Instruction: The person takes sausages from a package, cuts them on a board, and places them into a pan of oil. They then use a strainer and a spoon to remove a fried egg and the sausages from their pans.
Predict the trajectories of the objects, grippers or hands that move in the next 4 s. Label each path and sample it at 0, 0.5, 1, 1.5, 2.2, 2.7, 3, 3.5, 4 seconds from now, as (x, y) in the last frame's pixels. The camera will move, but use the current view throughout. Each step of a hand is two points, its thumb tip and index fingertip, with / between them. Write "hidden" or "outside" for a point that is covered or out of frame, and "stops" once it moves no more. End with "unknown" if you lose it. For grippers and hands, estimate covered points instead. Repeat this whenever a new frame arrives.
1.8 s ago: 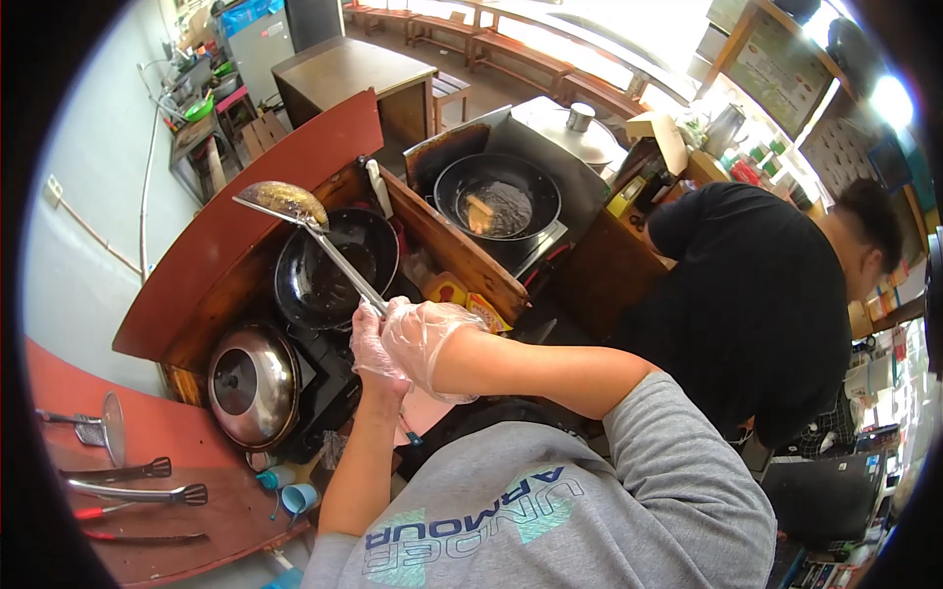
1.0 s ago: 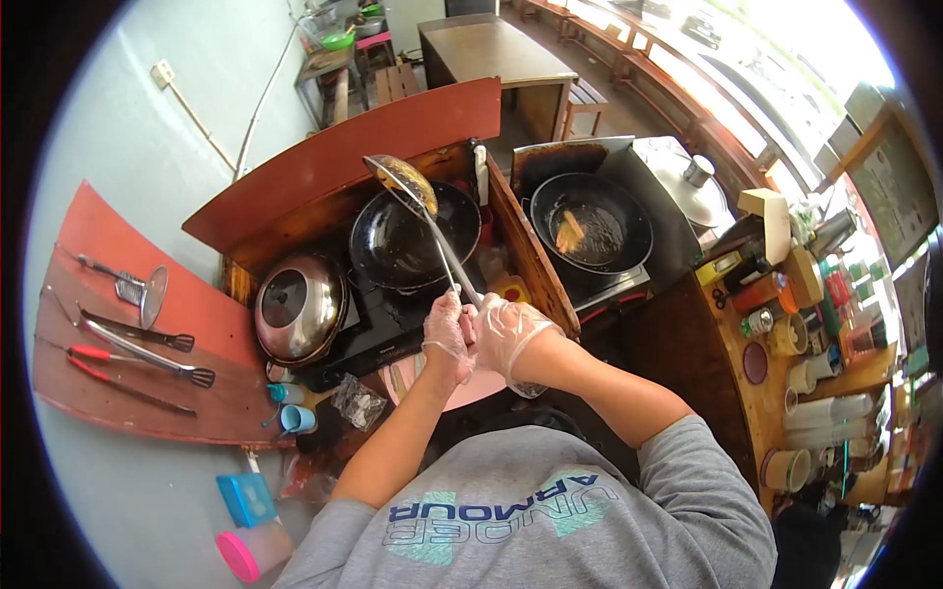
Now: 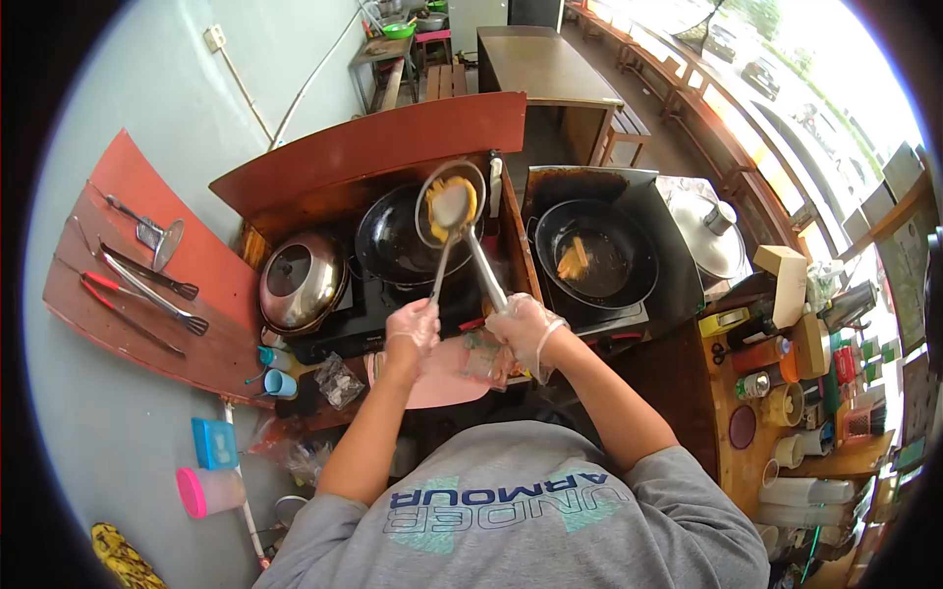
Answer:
metal mesh strainer: (469, 236) (492, 264) (491, 279) (507, 280) (502, 274) (475, 241) (440, 202) (375, 179) (358, 176)
metal spatula with pink handle tip: (445, 258) (477, 225) (575, 260) (597, 248) (470, 212) (415, 262) (415, 239) (406, 224) (401, 220)
fried egg: (452, 199) (479, 241) (494, 245) (507, 248) (492, 250) (462, 200) (411, 153) (331, 149) (315, 149)
sausage pieces: (573, 259) (573, 259) (586, 267) (600, 267) (596, 254) stops
left hand: (434, 306)/(432, 302) (444, 258)/(443, 251) (553, 257)/(548, 252) (567, 256)/(565, 251) (429, 243)/(427, 234) (376, 301)/(375, 293) (396, 298)/(398, 294) (411, 286)/(415, 281) (411, 281)/(416, 272)
right hand: (495, 335)/(505, 333) (495, 330)/(506, 345) (497, 350)/(504, 358) (513, 356)/(521, 360) (499, 337)/(513, 350) (490, 328)/(497, 336) (492, 324)/(492, 309) (454, 297)/(465, 282) (458, 307)/(459, 287)

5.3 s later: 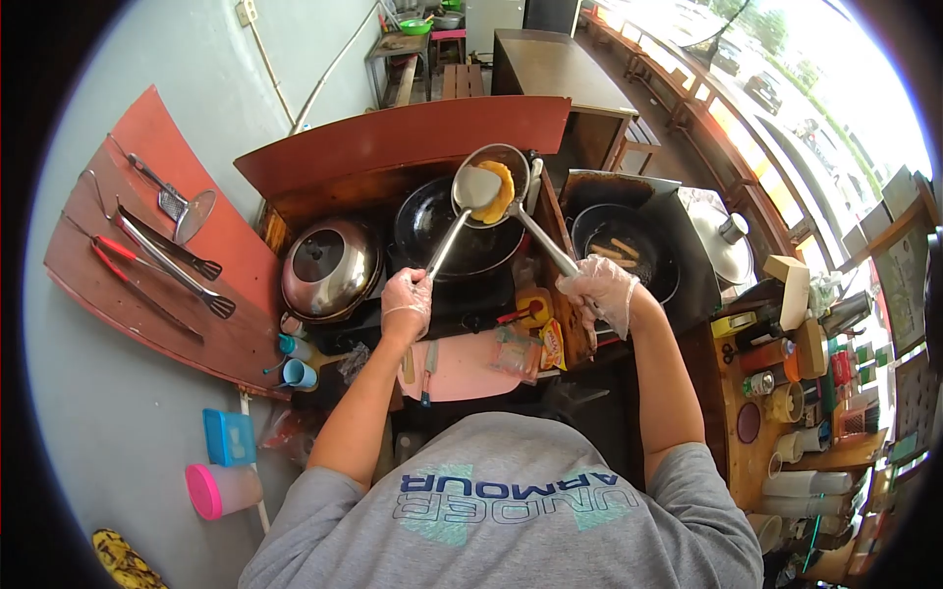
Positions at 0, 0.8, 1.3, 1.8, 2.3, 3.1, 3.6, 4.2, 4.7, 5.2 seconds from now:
metal mesh strainer: (517, 211) (446, 155) (439, 123) (487, 151) (496, 138) (486, 198) (453, 213) (472, 220) (458, 197) (480, 196)
metal spatula with pink handle tip: (449, 237) (463, 190) (479, 163) (501, 185) (503, 176) (479, 236) (442, 234) (448, 231) (466, 239) (470, 230)
fried egg: (498, 191) (410, 118) (398, 89) (447, 119) (452, 98) (462, 163) (443, 169) (464, 175) (447, 163) (456, 153)
left hand: (430, 278)/(424, 276) (479, 244)/(483, 240) (500, 209)/(504, 204) (515, 229)/(519, 234) (517, 234)/(521, 237) (476, 275)/(476, 281) (462, 284)/(472, 286) (471, 283)/(480, 287) (461, 271)/(469, 275) (468, 274)/(469, 280)
right hand: (567, 288)/(585, 301) (563, 294)/(565, 276) (576, 282)/(570, 248) (574, 279)/(584, 272) (588, 292)/(594, 279) (519, 315)/(530, 305) (461, 342)/(461, 324) (472, 321)/(473, 317) (494, 336)/(484, 311) (533, 340)/(524, 319)

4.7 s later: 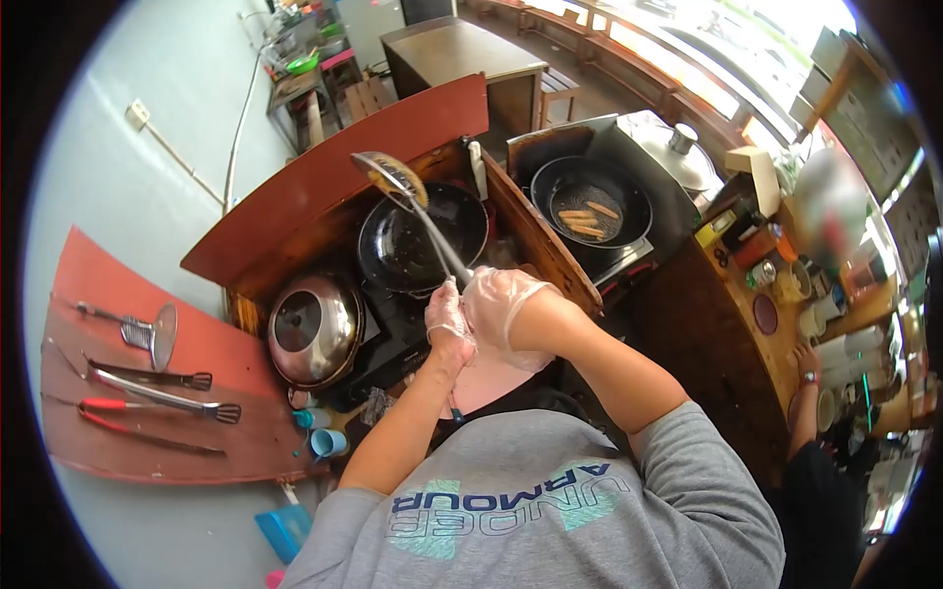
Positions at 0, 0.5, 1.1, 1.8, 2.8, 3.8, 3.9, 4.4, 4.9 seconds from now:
metal mesh strainer: (418, 211) (436, 200) (457, 198) (420, 203) (486, 200) (441, 228) (440, 229) (435, 230) (431, 231)
metal spatula with pink handle tip: (436, 247) (437, 238) (445, 242) (434, 244) (383, 271) (428, 261) (427, 262) stops
fried egg: (393, 180) (396, 167) (424, 169) (384, 168) (457, 179) (414, 201) (412, 201) (405, 203) (400, 203)
left hand: (444, 280)/(453, 282) (452, 281)/(455, 286) (460, 287)/(463, 289) (458, 280)/(463, 281) (376, 331)/(374, 319) (438, 313)/(433, 294) (440, 313)/(434, 294) (452, 315)/(427, 299) (310, 314)/(290, 303)
right hand: (510, 335)/(490, 314) (546, 321)/(527, 304) (553, 321)/(548, 301) (535, 320)/(527, 302) (519, 259)/(535, 270) (477, 284)/(472, 291) (479, 287)/(478, 294) (486, 297)/(484, 302) (503, 302)/(500, 315)

